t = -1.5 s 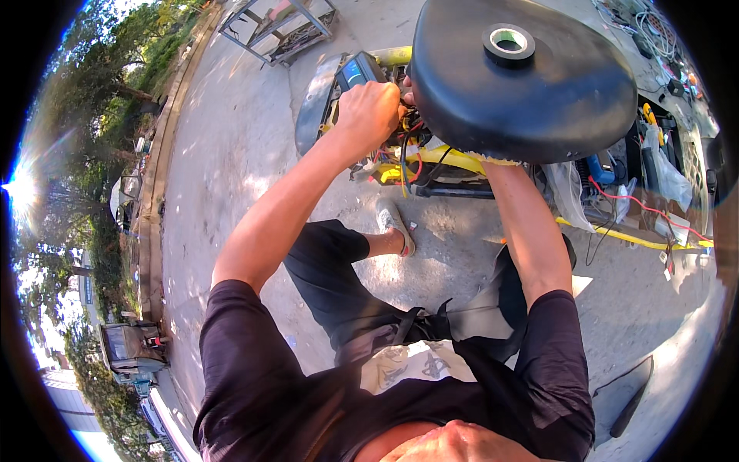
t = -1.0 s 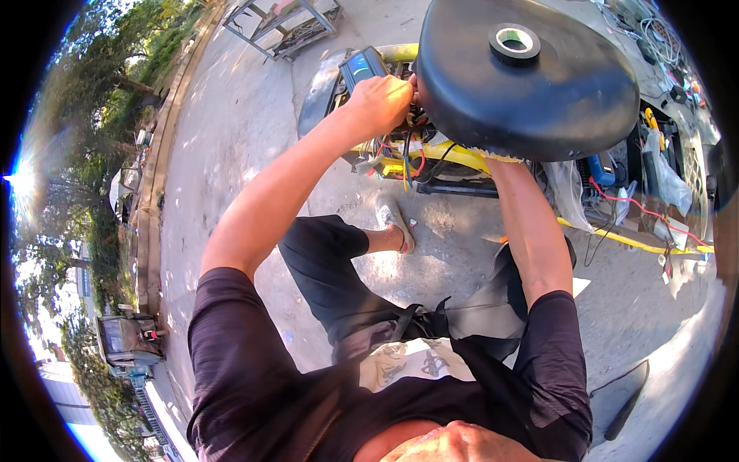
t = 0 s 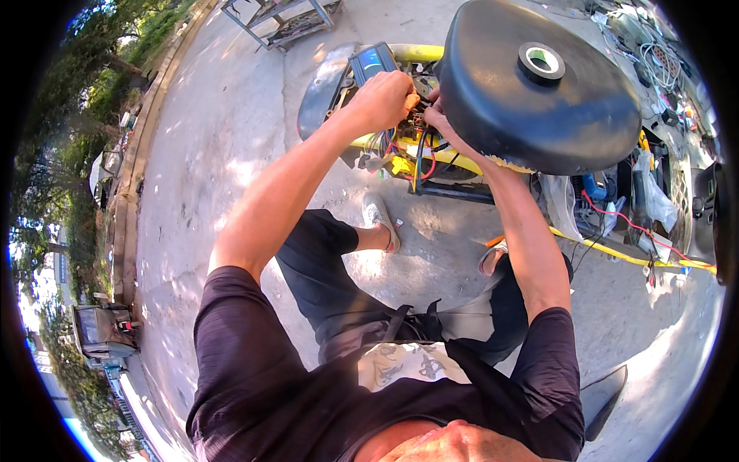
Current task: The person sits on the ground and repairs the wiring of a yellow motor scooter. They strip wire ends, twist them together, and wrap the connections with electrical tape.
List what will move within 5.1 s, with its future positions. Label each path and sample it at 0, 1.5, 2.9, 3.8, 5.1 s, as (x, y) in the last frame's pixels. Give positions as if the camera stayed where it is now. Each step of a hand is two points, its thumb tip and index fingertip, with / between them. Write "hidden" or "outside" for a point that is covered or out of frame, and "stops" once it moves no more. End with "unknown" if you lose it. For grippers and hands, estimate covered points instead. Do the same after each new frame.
right hand: (427, 113)/(432, 99) (437, 116)/(435, 106) (425, 104)/(428, 101) (425, 96)/(429, 104) (428, 97)/(430, 100)

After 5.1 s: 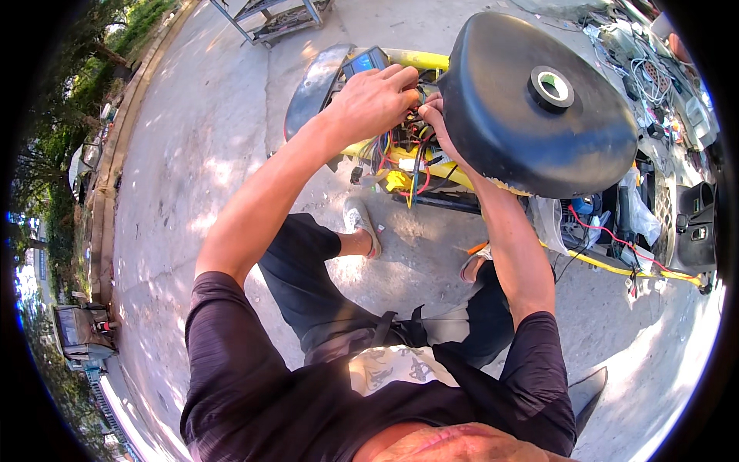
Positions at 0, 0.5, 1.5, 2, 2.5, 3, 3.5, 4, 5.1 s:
left hand: (406, 109)/(405, 102) (408, 107)/(427, 99) (412, 110)/(408, 116) (418, 109)/(411, 116) (420, 114)/(409, 125) (423, 112)/(413, 121) (405, 112)/(398, 112) (408, 105)/(397, 106) (401, 113)/(395, 108)
right hand: (423, 107)/(425, 110) (424, 109)/(431, 95) (426, 122)/(431, 110) (425, 125)/(432, 114) (423, 125)/(429, 118) (423, 135)/(426, 126) (425, 114)/(424, 98) (423, 110)/(421, 104) (430, 121)/(425, 118)

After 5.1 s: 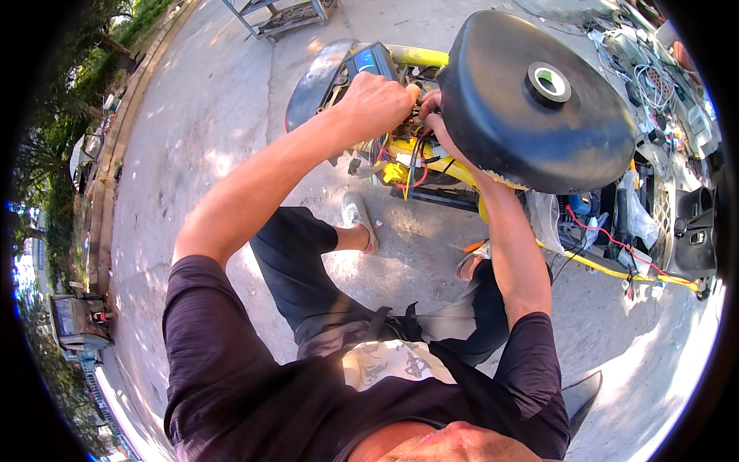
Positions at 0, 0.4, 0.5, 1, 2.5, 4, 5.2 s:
left hand: (401, 108)/(396, 103) (410, 110)/(404, 106) (407, 112)/(412, 103) (400, 117)/(411, 108) (408, 103)/(408, 99) (399, 106)/(408, 105) (405, 107)/(404, 101)
right hand: (430, 116)/(425, 113) (422, 111)/(419, 104) (419, 106)/(419, 100) (416, 104)/(418, 110) (417, 108)/(420, 109) (433, 107)/(429, 92) (422, 102)/(426, 99)

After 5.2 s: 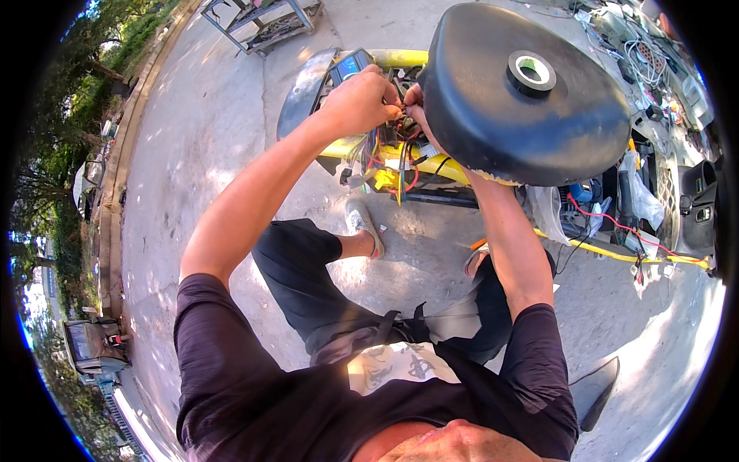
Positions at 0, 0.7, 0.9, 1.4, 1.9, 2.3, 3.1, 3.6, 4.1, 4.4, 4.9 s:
left hand: (393, 111)/(391, 105) (408, 110)/(397, 111) (395, 110)/(388, 104) (392, 116)/(394, 108) (389, 117)/(396, 108) (394, 116)/(396, 109) (402, 112)/(395, 111) (402, 119)/(399, 113) (405, 120)/(392, 118) (396, 112)/(394, 105) (397, 115)/(390, 108)
right hand: (409, 105)/(412, 101) (411, 106)/(405, 103) (414, 103)/(411, 99) (414, 100)/(411, 99) (408, 109)/(414, 102) (409, 113)/(416, 109) (409, 122)/(415, 118) (411, 121)/(417, 116) (409, 126)/(410, 119) (409, 115)/(414, 102) (406, 107)/(417, 91)

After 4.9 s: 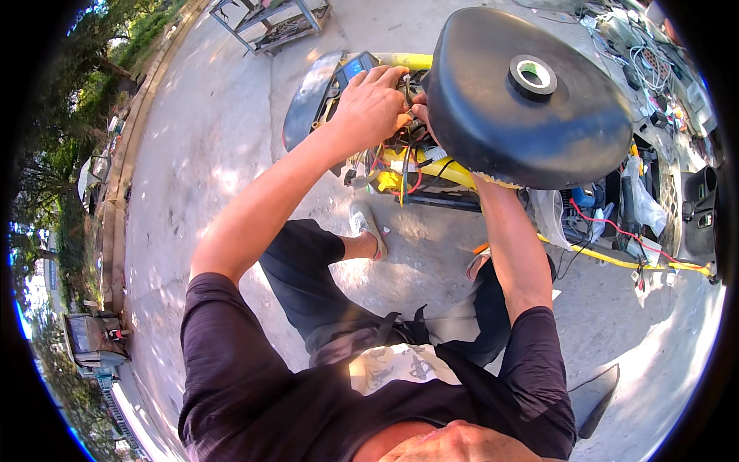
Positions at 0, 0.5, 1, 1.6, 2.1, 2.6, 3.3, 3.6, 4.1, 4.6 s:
left hand: (402, 117)/(396, 110) (404, 115)/(409, 101) (397, 120)/(395, 114) (397, 118)/(393, 110) (402, 121)/(401, 114) (396, 110)/(396, 106) (403, 119)/(403, 111) (408, 119)/(403, 115) (400, 117)/(392, 113) (401, 114)/(406, 106)
right hand: (411, 109)/(422, 94) (425, 94)/(439, 82) (417, 97)/(429, 84) (413, 102)/(424, 91) (416, 108)/(422, 92) (412, 102)/(426, 84) (415, 117)/(419, 109) (417, 118)/(421, 110) (414, 117)/(420, 100) (417, 102)/(424, 89)

